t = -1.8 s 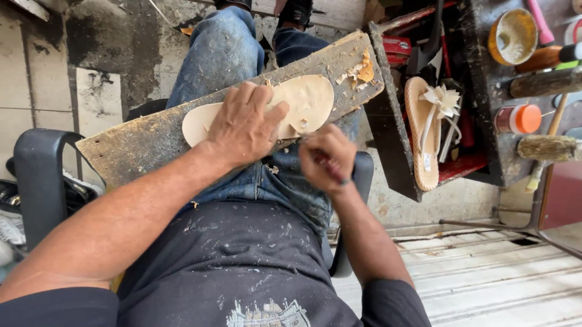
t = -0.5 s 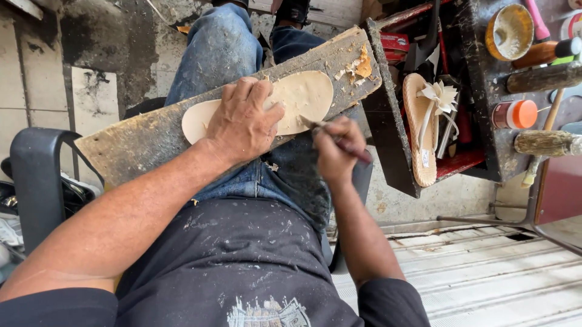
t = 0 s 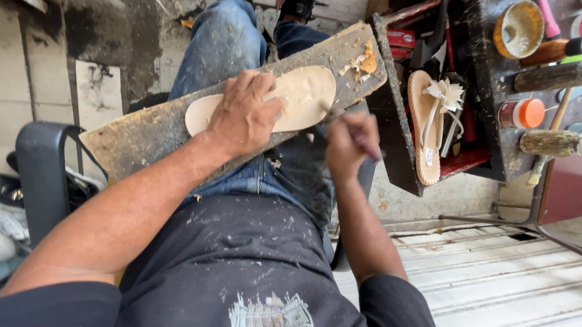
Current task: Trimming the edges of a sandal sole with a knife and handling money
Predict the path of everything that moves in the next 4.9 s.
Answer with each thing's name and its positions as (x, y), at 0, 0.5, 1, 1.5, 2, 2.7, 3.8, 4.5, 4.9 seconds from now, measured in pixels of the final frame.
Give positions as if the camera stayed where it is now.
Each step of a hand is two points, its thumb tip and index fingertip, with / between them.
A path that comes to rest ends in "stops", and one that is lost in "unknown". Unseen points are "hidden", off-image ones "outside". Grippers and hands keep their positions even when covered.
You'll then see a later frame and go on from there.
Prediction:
knife with dark red handle: (353, 133) (397, 106) (340, 83) (334, 102) (280, 178) (356, 150) (304, 141) (326, 136) (305, 137)
plain beige sole: (275, 103) (257, 117) (262, 113) (255, 122) (233, 134) (254, 140) (251, 135) (251, 120) (252, 107)
left hand: (276, 112)/(271, 114) (238, 152)/(233, 133) (269, 149)/(262, 125) (252, 156)/(234, 143) (211, 161)/(194, 149) (260, 96)/(263, 99) (233, 155)/(227, 129) (229, 133)/(237, 113) (230, 146)/(219, 115)
right hand: (328, 124)/(338, 125) (365, 84)/(371, 92) (312, 77)/(318, 77) (300, 95)/(306, 100) (245, 177)/(247, 182) (331, 141)/(330, 138) (271, 131)/(276, 133) (298, 119)/(301, 121) (284, 130)/(283, 135)

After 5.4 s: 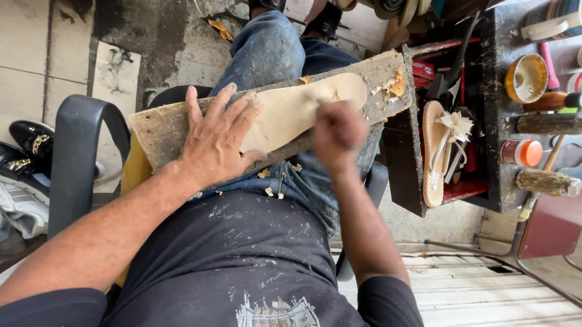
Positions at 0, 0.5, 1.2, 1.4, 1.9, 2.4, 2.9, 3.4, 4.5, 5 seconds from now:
knife with dark red handle: (335, 120) (309, 131) (301, 192) (316, 195) (316, 195) (316, 195) (316, 195) (316, 195) (313, 189) (326, 190)
plain beige sole: (289, 112) (290, 108) (298, 105) (276, 106) (326, 129) (414, 138) (452, 158) hidden (437, 141) (437, 141)
tan sandal with white flower: (436, 153) (436, 153) (436, 153) (436, 153) (436, 153) (436, 153) (436, 153) (431, 110) (301, 135) (289, 163)
left hand: (259, 152)/(259, 107) (270, 160)/(245, 91) (255, 121)/(247, 93) (257, 122)/(236, 85) (209, 0)/(205, 20) (281, 25)/outside (358, 109)/(366, 77) (437, 110)/(443, 91) (283, 152)/(308, 116) (250, 220)/(276, 151)
right hand: (328, 108)/(325, 112) (278, 130)/(275, 134) (317, 212)/(318, 199) (332, 205)/(353, 169) (339, 208)/(337, 168) (424, 181)/(428, 157) (451, 168)/(455, 164) (426, 152)/(458, 148) (325, 208)/(332, 191) (332, 212)/(338, 196)

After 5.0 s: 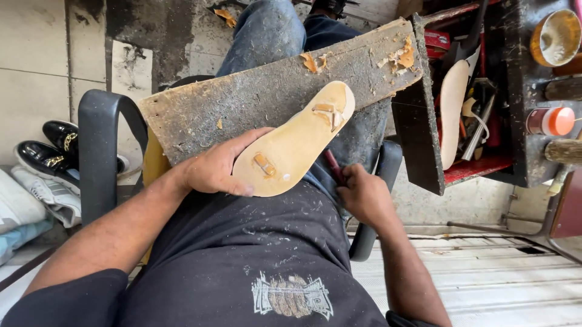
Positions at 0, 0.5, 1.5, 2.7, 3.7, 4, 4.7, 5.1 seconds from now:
knife with dark red handle: (336, 170) (399, 137) (372, 97) (333, 149) (368, 104) (378, 104) (364, 159) (361, 156)
left hand: (256, 197)/(279, 131) (258, 212)/(267, 130) (265, 196)/(264, 132) (269, 199)/(264, 137) (266, 200)/(263, 138) (267, 196)/(262, 137) (263, 190)/(256, 133) (264, 190)/(257, 133)
right hand: (342, 191)/(347, 176) (387, 133)/(405, 133) (347, 96)/(353, 93) (307, 152)/(310, 155) (342, 101)/(346, 105) (358, 90)/(368, 88) (347, 153)/(359, 153) (350, 147)/(359, 148)

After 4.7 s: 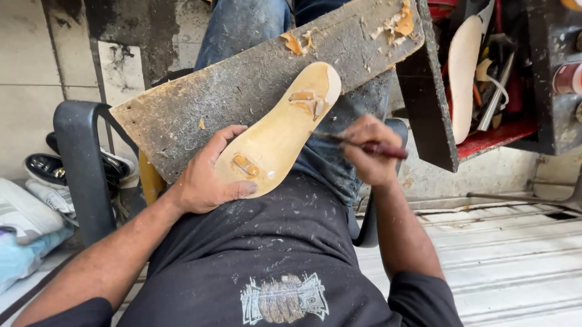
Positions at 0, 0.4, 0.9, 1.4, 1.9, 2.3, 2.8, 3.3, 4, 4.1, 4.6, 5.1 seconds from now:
knife with dark red handle: (362, 144) (359, 141) (371, 129) (355, 164) (342, 173) (345, 106) (325, 149) (311, 197) (345, 114) (359, 112) (408, 56) (338, 131)
tan sandal with white flower: (280, 134) (277, 133) (277, 132) (282, 133) (278, 130) (276, 121) (281, 118) (279, 107) (278, 117) (281, 114) (283, 125) (294, 120)
left hand: (253, 191)/(242, 130) (255, 190)/(242, 130) (257, 191)/(243, 132) (254, 192)/(243, 131) (255, 192)/(242, 130) (261, 201)/(234, 111) (278, 196)/(255, 115) (274, 189)/(258, 110) (266, 7)/(299, 40) (277, 13)/(296, 50) (276, 13)/(311, 60) (315, 21)/(329, 44)
right hand: (341, 141)/(355, 140) (344, 134)/(354, 134) (346, 129)/(355, 130) (322, 171)/(332, 177) (314, 174)/(325, 177) (321, 103)/(337, 100) (285, 145)/(299, 146) (285, 200)/(304, 194) (301, 97)/(314, 111) (306, 87)/(323, 95) (371, 37)/(390, 45) (312, 84)/(323, 101)

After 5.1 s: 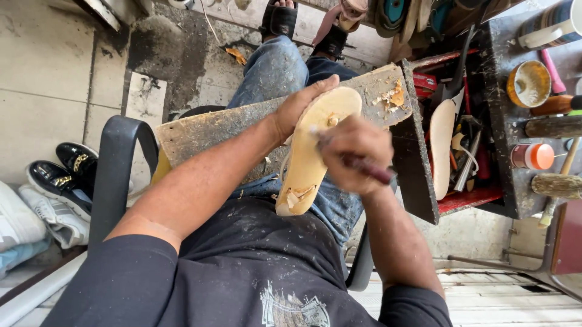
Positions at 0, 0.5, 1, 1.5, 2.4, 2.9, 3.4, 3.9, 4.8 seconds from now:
knife with dark red handle: (353, 160) (411, 139) (371, 183) (364, 147) (345, 178) (337, 194) (350, 172) (353, 143) (386, 112)
left hand: (339, 81)/(347, 98) (343, 86)/(354, 102) (317, 84)/(323, 96) (332, 88)/(349, 111) (327, 79)/(345, 116) (329, 81)/(344, 117) (331, 81)/(350, 110) (326, 75)/(345, 106) (330, 85)/(351, 105)
right hand: (337, 123)/(345, 136) (373, 111)/(390, 119) (350, 173)/(356, 181) (336, 135)/(340, 140) (318, 164)/(321, 175) (316, 182)/(315, 190) (324, 156)/(326, 164) (328, 126)/(333, 131) (366, 105)/(378, 106)

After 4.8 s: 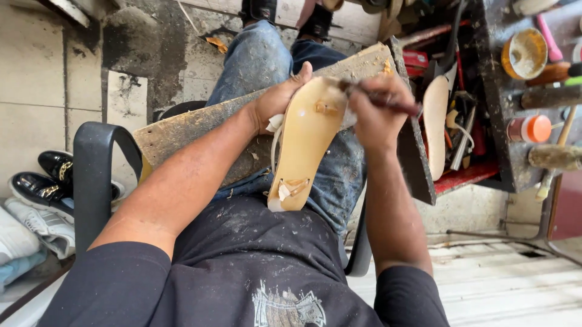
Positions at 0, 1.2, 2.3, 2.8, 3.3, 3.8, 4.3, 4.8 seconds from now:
knife with dark red handle: (375, 96) (335, 210) (389, 176) (360, 153) (373, 150) (356, 162) (380, 147) (373, 148)
tan sandal with white flower: (306, 144) (314, 133) (289, 120) (280, 126) (280, 119) (283, 120) stops
left hand: (313, 71)/(338, 91) (308, 94)/(331, 108) (286, 97)/(286, 76) (272, 159)/(224, 100) (285, 150)/(294, 118) (291, 148)/(294, 120) stops
right hand: (354, 90)/(366, 90) (323, 208)/(324, 211) (365, 161)/(375, 163) (337, 146)/(350, 144) (353, 139)/(364, 139) (334, 147)/(336, 152) (358, 133)/(362, 139) (354, 137)/(358, 143)

